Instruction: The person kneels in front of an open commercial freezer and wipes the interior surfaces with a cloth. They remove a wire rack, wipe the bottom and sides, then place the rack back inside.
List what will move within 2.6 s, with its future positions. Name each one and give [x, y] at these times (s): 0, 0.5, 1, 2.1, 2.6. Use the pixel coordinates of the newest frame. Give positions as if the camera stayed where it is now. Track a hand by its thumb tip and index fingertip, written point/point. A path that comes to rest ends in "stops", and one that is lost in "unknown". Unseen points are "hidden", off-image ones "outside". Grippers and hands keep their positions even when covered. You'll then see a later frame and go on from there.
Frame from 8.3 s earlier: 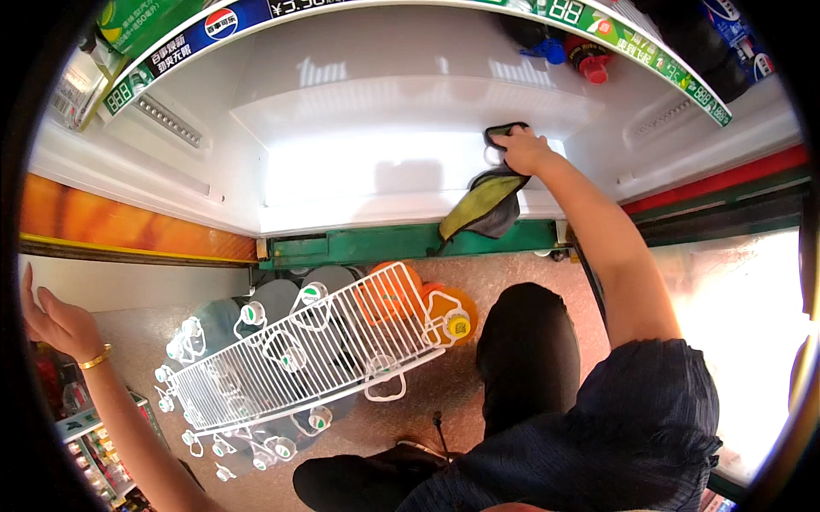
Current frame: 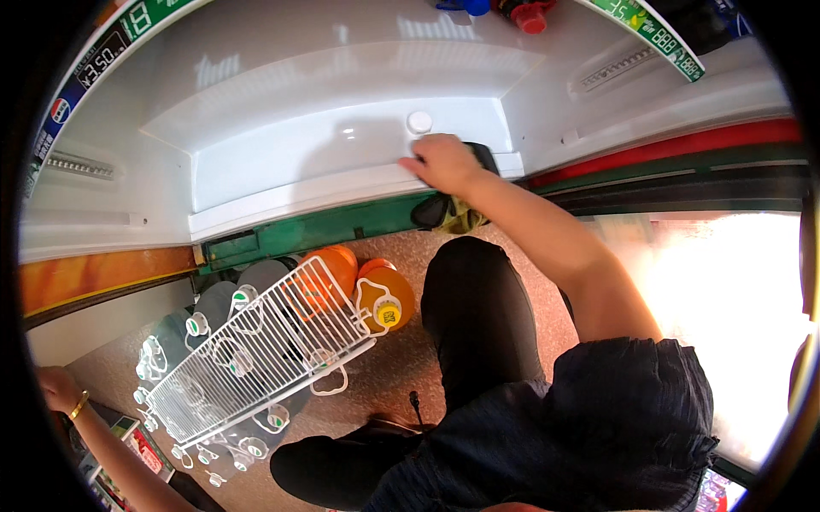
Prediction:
dark gray and green cloth: [459, 200] [468, 207] [544, 350] [335, 192] [478, 168]
right hand: [406, 159]/[422, 159] [491, 182]/[509, 179] [547, 344]/[554, 340] [347, 218]/[322, 210] [474, 201]/[464, 188]

